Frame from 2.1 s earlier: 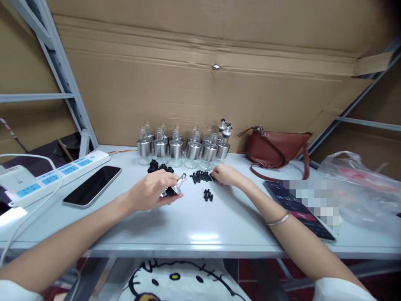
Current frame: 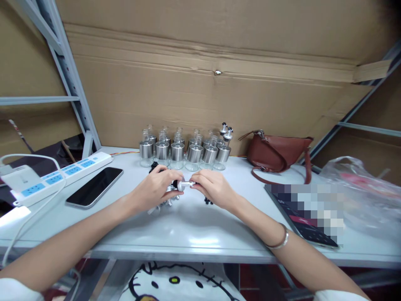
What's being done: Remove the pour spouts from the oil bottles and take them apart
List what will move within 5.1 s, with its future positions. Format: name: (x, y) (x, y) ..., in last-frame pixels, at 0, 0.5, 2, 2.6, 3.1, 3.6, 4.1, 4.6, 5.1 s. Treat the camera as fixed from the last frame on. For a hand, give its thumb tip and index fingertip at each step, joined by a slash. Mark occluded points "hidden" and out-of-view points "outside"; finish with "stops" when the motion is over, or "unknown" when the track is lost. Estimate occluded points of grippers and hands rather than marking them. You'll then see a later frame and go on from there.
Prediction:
small black spout tip: hidden hidden hidden hidden hidden (194, 180) (205, 178) hidden hidden
left hand: (182, 191)/(182, 182) (180, 188)/(185, 184) (177, 181)/(185, 177) (183, 194)/(183, 184) (181, 191)/(183, 185) (180, 186)/(181, 181) (179, 189)/(180, 181) (180, 190)/(180, 181) (180, 193)/(182, 183)
right hand: (192, 185)/(190, 183) (196, 186)/(193, 189) (195, 178)/(197, 193) (196, 181)/(192, 187) (195, 183)/(192, 183) (196, 183)/(195, 184) (204, 180)/(206, 182) (212, 191)/(212, 191) (216, 194)/(212, 191)

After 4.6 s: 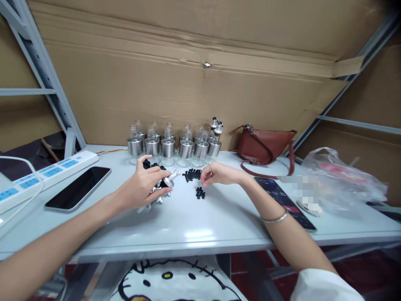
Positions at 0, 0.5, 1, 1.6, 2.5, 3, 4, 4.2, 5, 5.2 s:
silver metal pour spout: (170, 178) (171, 182) (172, 181) (172, 182) (172, 183) (174, 184) (174, 186) (176, 186) (175, 188) (176, 190)
left hand: (169, 187)/(170, 178) (169, 190)/(172, 180) (169, 189)/(172, 181) (170, 191)/(172, 181) (170, 191)/(172, 181) (171, 193)/(174, 182) (165, 184)/(172, 182) (166, 187)/(173, 182) (170, 179)/(163, 194) (174, 184)/(160, 196)
right hand: (203, 186)/(203, 186) (207, 189)/(203, 186) (207, 190)/(200, 186) (204, 200)/(196, 190) (196, 200)/(192, 197) (180, 188)/(176, 176) (178, 190)/(177, 187) (178, 191)/(181, 191) (182, 188)/(180, 187) (184, 186)/(181, 190)

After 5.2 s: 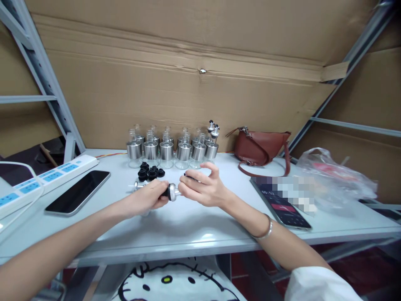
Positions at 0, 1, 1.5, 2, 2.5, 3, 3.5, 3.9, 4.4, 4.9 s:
silver metal pour spout: (174, 192) (179, 186) (178, 189) (178, 187) (183, 175) (179, 181) (178, 181) (177, 182) stops
black ribbed rubber stopper: (167, 192) (171, 187) (170, 188) (169, 186) (175, 173) (171, 180) (170, 182) stops
left hand: (173, 186)/(159, 198) (174, 184)/(172, 194) (173, 183)/(173, 198) (173, 189)/(176, 191) (166, 184)/(169, 179) (165, 184)/(164, 182) (161, 182)/(164, 183) (159, 182)/(162, 183) (158, 180)/(162, 182) (158, 179)/(161, 182)
right hand: (182, 188)/(179, 192) (182, 191)/(183, 181) (186, 190)/(187, 186) (189, 189)/(190, 188) (192, 178)/(198, 188) (189, 182)/(195, 192) (189, 179)/(194, 194) (186, 182)/(192, 196) (184, 184)/(192, 197) (183, 185)/(185, 193)

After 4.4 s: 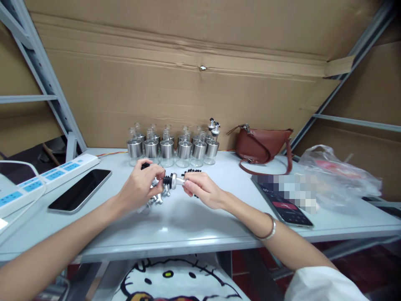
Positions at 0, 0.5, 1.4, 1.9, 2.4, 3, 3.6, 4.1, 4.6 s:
silver metal pour spout: (175, 181) (175, 181) (175, 180) (173, 184) (175, 181) (175, 183) (168, 183) (175, 178) (206, 162)
black ribbed rubber stopper: (167, 181) (167, 180) (167, 179) (165, 183) (169, 182) (167, 184) (160, 183) (168, 179) (160, 156)
left hand: (158, 178)/(162, 180) (158, 177)/(161, 180) (158, 177)/(161, 178) (164, 182)/(167, 186) (167, 182)/(170, 184) (166, 185)/(166, 183) (156, 182)/(160, 183) (162, 173)/(161, 185) (158, 158)/(154, 160)
right hand: (184, 182)/(192, 195) (183, 183)/(186, 191) (182, 182)/(182, 183) (183, 182)/(177, 179) (183, 181)/(185, 187) (177, 173)/(189, 192) (173, 176)/(183, 193) (179, 176)/(185, 190) (212, 167)/(203, 158)

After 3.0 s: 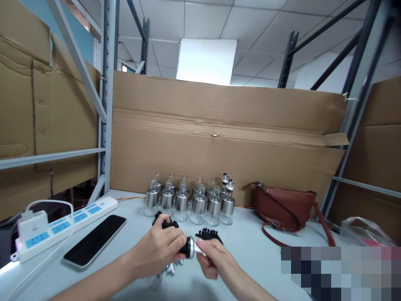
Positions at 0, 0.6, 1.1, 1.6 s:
silver metal pour spout: (194, 247) (187, 247) (194, 241) (225, 226)
black ribbed rubber stopper: (186, 247) (180, 246) (186, 241) (177, 209)
left hand: (186, 249)/(184, 246) (177, 245)/(179, 245) (181, 232)/(178, 246) (175, 211)/(170, 213)
right hand: (197, 236)/(208, 263) (193, 240)/(201, 264) (198, 240)/(203, 259) (232, 234)/(222, 222)

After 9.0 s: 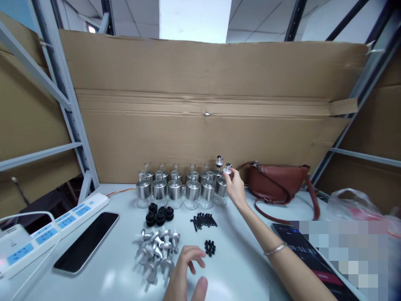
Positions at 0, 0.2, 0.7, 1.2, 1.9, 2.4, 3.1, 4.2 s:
glass oil bottle with steel sleeve: (221, 188) (228, 186) (197, 278) (196, 272) (199, 275) (199, 274) (228, 188) (220, 195)
pour spout with black flip lid and stopper: (227, 170) (239, 167) (203, 229) (200, 230) (206, 225) (227, 245) (249, 173) (186, 258)
right hand: (225, 170)/(227, 168) (236, 170)/(238, 165) (199, 236)/(193, 224) (198, 236)/(192, 226) (210, 227)/(198, 227) (210, 255)/(220, 236) (222, 181)/(244, 172) (188, 264)/(179, 247)

